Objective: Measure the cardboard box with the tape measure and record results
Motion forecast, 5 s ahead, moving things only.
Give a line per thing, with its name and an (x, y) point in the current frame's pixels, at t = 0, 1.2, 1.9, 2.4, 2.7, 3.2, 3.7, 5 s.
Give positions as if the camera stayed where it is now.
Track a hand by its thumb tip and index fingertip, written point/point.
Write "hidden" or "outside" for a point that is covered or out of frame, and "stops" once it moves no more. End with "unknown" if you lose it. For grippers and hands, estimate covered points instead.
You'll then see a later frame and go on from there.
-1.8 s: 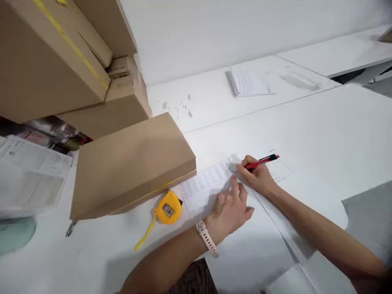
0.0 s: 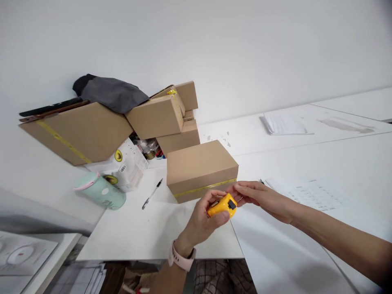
yellow tape measure: (223, 207) (155, 169) (155, 169) (225, 211) (227, 204) (230, 210) (178, 219) (243, 225)
small cardboard box with yellow tape: (202, 170) (202, 170) (202, 170) (202, 170) (202, 170) (202, 170) (202, 170) (215, 159)
left hand: (233, 214)/(227, 198) (152, 162)/(157, 164) (156, 169)/(156, 161) (223, 206)/(222, 200) (217, 190)/(223, 193) (224, 195)/(227, 196) (181, 216)/(171, 203) (253, 228)/(241, 209)
right hand: (232, 187)/(228, 199) (221, 152)/(222, 156) (222, 150)/(226, 154) (193, 142)/(196, 145) (193, 148)/(193, 150) (192, 151)/(194, 151) (229, 136)/(226, 143) (231, 136)/(220, 133)

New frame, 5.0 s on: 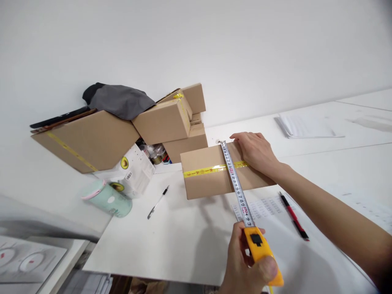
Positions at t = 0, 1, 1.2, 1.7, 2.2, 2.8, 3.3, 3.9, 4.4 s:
yellow tape measure: (262, 255) (267, 258) (273, 285) outside outside (218, 225) (214, 223) stops
red and black pen: (294, 216) (294, 216) (294, 216) (294, 216) (294, 216) (291, 210) (266, 268) (296, 255) (330, 240)
left hand: (277, 266)/(258, 232) (288, 289)/(260, 239) outside/(271, 265) outside/(277, 273) outside/(255, 243) (220, 229)/(220, 211) (269, 262)/(251, 225) (283, 280)/(242, 221) (280, 277)/(255, 231)
right hand: (243, 143)/(231, 140) (234, 144)/(226, 138) (230, 157)/(232, 150) (291, 156)/(261, 152) (300, 264)/(283, 243) (291, 215)/(284, 208) (260, 235)/(256, 225) (257, 251)/(261, 255) (301, 234)/(297, 229)

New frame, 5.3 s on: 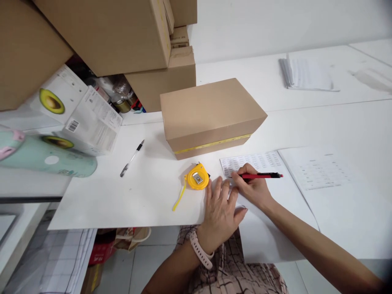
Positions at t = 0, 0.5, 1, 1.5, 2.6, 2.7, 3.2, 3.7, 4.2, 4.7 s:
red and black pen: (258, 176) (256, 176) (254, 177) (255, 177) (257, 175) (257, 175) (258, 175) (262, 174) (271, 179) (271, 178)
right hand: (232, 172)/(240, 179) (232, 173)/(238, 180) (231, 173)/(238, 180) (232, 173)/(239, 180) (231, 171)/(241, 180) (232, 171)/(241, 179) (232, 171)/(242, 179) (236, 169)/(243, 177) (279, 173)/(263, 162) (279, 169)/(268, 157)

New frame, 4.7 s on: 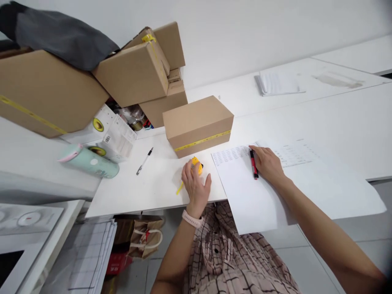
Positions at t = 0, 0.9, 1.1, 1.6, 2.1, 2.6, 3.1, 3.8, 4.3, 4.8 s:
yellow tape measure: (195, 167) (228, 206) (215, 196) (139, 137) (150, 129) (152, 130) (182, 167) (225, 157) (183, 168) (172, 147)
small cardboard box with yellow tape: (198, 126) (198, 126) (198, 126) (198, 126) (198, 126) (198, 126) (198, 126) (198, 126) (198, 126) (213, 122)
left hand: (207, 174)/(200, 164) (240, 219)/(226, 190) (221, 204)/(211, 179) (136, 127)/(139, 131) (149, 119)/(152, 123) (149, 120)/(153, 122) (178, 154)/(185, 148) (222, 132)/(219, 142) (184, 158)/(175, 152) (171, 136)/(170, 134)
right hand: (257, 155)/(249, 147) (239, 198)/(229, 203) (242, 179)/(241, 187) (231, 95)/(239, 98) (212, 102)/(214, 110) (212, 105)/(221, 111) (199, 81)/(202, 92) (183, 104)/(190, 108) (218, 77)/(215, 90) (235, 94)/(233, 94)

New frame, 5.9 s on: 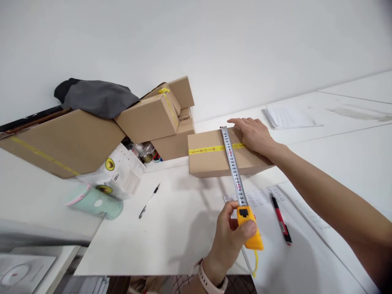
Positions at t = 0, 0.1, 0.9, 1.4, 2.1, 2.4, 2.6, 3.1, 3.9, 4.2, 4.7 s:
yellow tape measure: (249, 227) (248, 229) (248, 232) (244, 247) (243, 293) (240, 273) (225, 251) (200, 213) (196, 214) stops
small cardboard box with yellow tape: (228, 152) (228, 152) (230, 152) (230, 154) (225, 163) stops
red and black pen: (281, 217) (281, 217) (281, 217) (281, 217) (281, 217) (281, 217) (281, 217) (278, 219) (267, 209) (263, 209) (259, 210)
left hand: (257, 222)/(248, 212) (255, 222)/(247, 212) (257, 229)/(247, 215) (260, 266)/(238, 222) outside/(244, 268) outside/(216, 229) (235, 267)/(205, 216) (202, 216)/(199, 198) (256, 254)/(244, 226) stops
right hand: (242, 129)/(228, 123) (242, 130)/(228, 123) (239, 131)/(223, 128) (232, 135)/(235, 131) (293, 164)/(265, 160) (256, 240)/(259, 253) (260, 226)/(266, 234) (276, 210)/(267, 206) (237, 203)/(244, 207) (238, 205)/(246, 211) (237, 208)/(246, 214)

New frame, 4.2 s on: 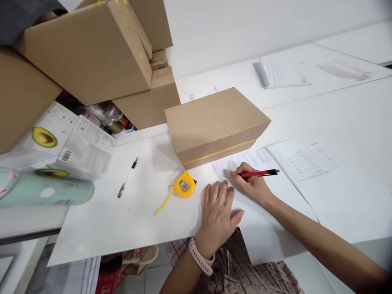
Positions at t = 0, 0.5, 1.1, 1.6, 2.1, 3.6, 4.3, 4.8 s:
yellow tape measure: (184, 185) (184, 185) (184, 185) (184, 185) (184, 185) (184, 185) (205, 196) (168, 184)
red and black pen: (256, 173) (251, 174) (250, 174) (251, 173) (253, 173) (277, 172) (275, 175) (275, 175)
right hand: (230, 172)/(237, 176) (228, 175)/(236, 179) (229, 175)/(237, 179) (229, 174)/(237, 178) (230, 174)/(238, 178) (273, 165)/(261, 159) (244, 197)/(232, 191) (289, 129)/(296, 131)

